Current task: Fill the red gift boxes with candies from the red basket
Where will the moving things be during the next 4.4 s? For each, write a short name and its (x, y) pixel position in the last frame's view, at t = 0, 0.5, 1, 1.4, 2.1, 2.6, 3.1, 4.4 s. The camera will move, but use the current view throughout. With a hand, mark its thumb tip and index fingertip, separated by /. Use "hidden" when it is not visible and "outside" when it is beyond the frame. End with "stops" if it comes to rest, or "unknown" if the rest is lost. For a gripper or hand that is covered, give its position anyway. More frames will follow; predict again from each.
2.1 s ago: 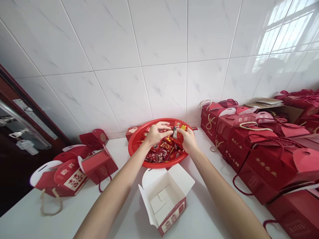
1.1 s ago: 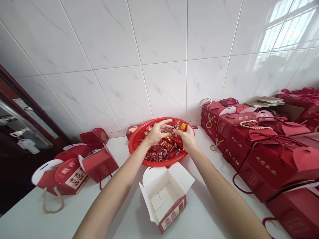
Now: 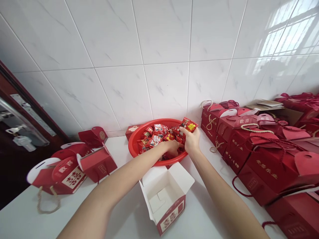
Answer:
handful of red-wrapped candies: (186, 127) (187, 127) (187, 127) (186, 127) (186, 127) (185, 126) (183, 128) (167, 150)
red and white candy packet: hidden hidden hidden (160, 129) (159, 129) (159, 126) (157, 141) (165, 198)
left hand: (176, 157)/(183, 153) (167, 145)/(169, 143) (157, 139)/(167, 131) (161, 136)/(165, 132) (162, 132)/(163, 128) (163, 128)/(162, 123) (158, 146)/(159, 135) (152, 185)/(158, 174)
right hand: (180, 127)/(186, 125) (180, 126)/(186, 124) (180, 127)/(185, 124) (179, 127)/(184, 125) (179, 127)/(184, 125) (178, 127)/(182, 124) (175, 127)/(177, 124) (158, 160)/(162, 155)

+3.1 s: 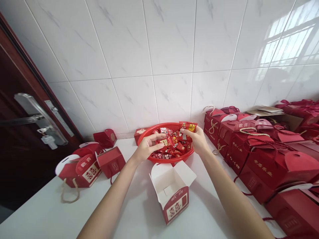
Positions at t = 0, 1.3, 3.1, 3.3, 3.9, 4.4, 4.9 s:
red gift box with white interior: (172, 193) (172, 193) (173, 191) (173, 187) (176, 191) (178, 197) (177, 199)
handful of red-wrapped candies: (187, 129) (175, 148) (169, 190) hidden hidden hidden hidden
red and white candy packet: (165, 141) (172, 189) hidden hidden hidden hidden hidden
left hand: (166, 145)/(166, 136) (161, 177)/(166, 169) (168, 185)/(167, 171) (173, 180)/(171, 167) (169, 179)/(164, 170) (171, 198)/(171, 190) (172, 199)/(173, 196)
right hand: (180, 129)/(182, 126) (167, 155)/(170, 152) (169, 186)/(171, 185) (171, 200)/(175, 187) (179, 189)/(188, 181) (178, 193)/(185, 179) (165, 214)/(173, 183)

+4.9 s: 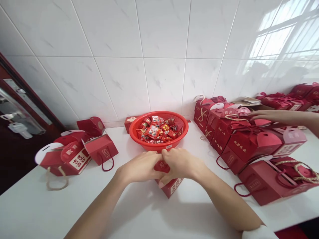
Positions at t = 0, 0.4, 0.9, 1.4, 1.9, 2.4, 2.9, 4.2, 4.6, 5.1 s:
red gift box with white interior: (168, 177) (171, 177) (298, 158) (306, 167) (290, 161) (298, 167) (280, 171) (270, 170) stops
red gift box with red cord handles: (101, 149) (101, 149) (101, 149) (101, 149) (101, 149) (101, 149) (101, 149) hidden (116, 163) (127, 185)
left hand: (164, 175)/(165, 173) (165, 166)/(167, 165) (162, 146)/(160, 143) (161, 148)/(160, 145) stops
right hand: (158, 188)/(165, 164) (167, 183)/(171, 166) (299, 152)/(308, 128) (297, 152)/(303, 139) (280, 144)/(286, 137) (295, 154)/(303, 144) (272, 154)/(279, 145) (176, 172)/(172, 167) (143, 167)/(139, 160) (133, 175)/(135, 168)

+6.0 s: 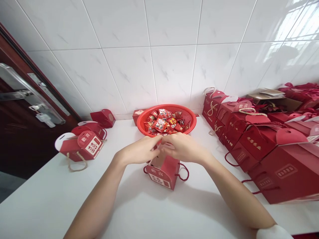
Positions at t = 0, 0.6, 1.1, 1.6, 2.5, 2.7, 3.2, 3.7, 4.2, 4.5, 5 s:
red gift box with red cord handles: (163, 170) (168, 165) (168, 169) (167, 164) stops
left hand: (159, 152)/(162, 149) (149, 154)/(159, 147) (152, 172)/(154, 156) (152, 161)/(154, 149) unknown
right hand: (166, 149)/(165, 151) (188, 158)/(177, 147) (190, 158)/(174, 148) (185, 155)/(174, 142) (174, 119)/(172, 118) (174, 119)/(172, 119) (173, 121)/(172, 121) (174, 120)/(173, 119) (177, 114)/(176, 114) (174, 114)/(174, 115) (174, 116)/(176, 116)

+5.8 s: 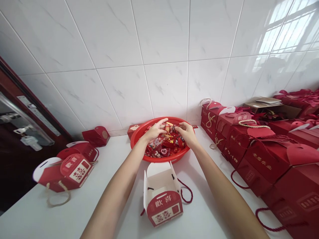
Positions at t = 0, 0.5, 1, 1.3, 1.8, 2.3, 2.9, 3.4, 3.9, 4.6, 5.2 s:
handful of red-wrapped candies: (175, 130) (174, 132) (174, 129) (175, 130) (182, 126) (183, 125) (183, 125) (182, 125) (181, 125) (182, 125) (178, 125)
left hand: (167, 133)/(170, 119) (167, 131)/(173, 122) (170, 131)/(171, 122) (172, 130)/(172, 123) (173, 139)/(175, 136) (176, 152)/(183, 141) (175, 153)/(182, 149) (166, 141)/(173, 133) (163, 140)/(171, 139) (177, 143)/(180, 142) (173, 124)/(173, 122)
right hand: (175, 127)/(177, 127) (174, 127)/(177, 128) (174, 125)/(178, 129) (173, 124)/(177, 129) (184, 121)/(185, 122) (184, 122)/(184, 121) (183, 121)/(183, 123) (182, 122)/(183, 124) (180, 122)/(181, 124) (181, 122)/(181, 124) (177, 123)/(177, 123)

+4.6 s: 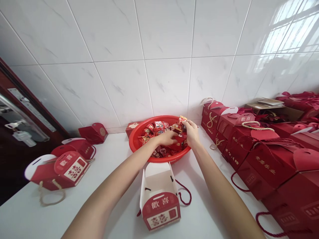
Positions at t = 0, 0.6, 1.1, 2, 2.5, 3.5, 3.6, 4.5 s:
red gift box with red cord handles: (159, 197) (159, 197) (159, 197) (159, 197) (159, 197) (159, 197) (159, 197) (153, 211)
handful of red-wrapped candies: (182, 124) (179, 124) (183, 125) (185, 124) (184, 123) (186, 117) (184, 115) (154, 187)
left hand: (177, 142)/(180, 142) (174, 124)/(174, 121) (171, 130)/(177, 130) (171, 142)/(174, 137) (173, 139)/(178, 139) (173, 138)/(173, 132) (170, 146)/(170, 138) (142, 213)/(144, 180)
right hand: (182, 121)/(182, 123) (178, 122)/(178, 123) (185, 120)/(187, 124) (188, 120)/(190, 124) (188, 120)/(190, 124) (190, 113)/(192, 116) (190, 110)/(191, 115) (151, 174)/(156, 178)

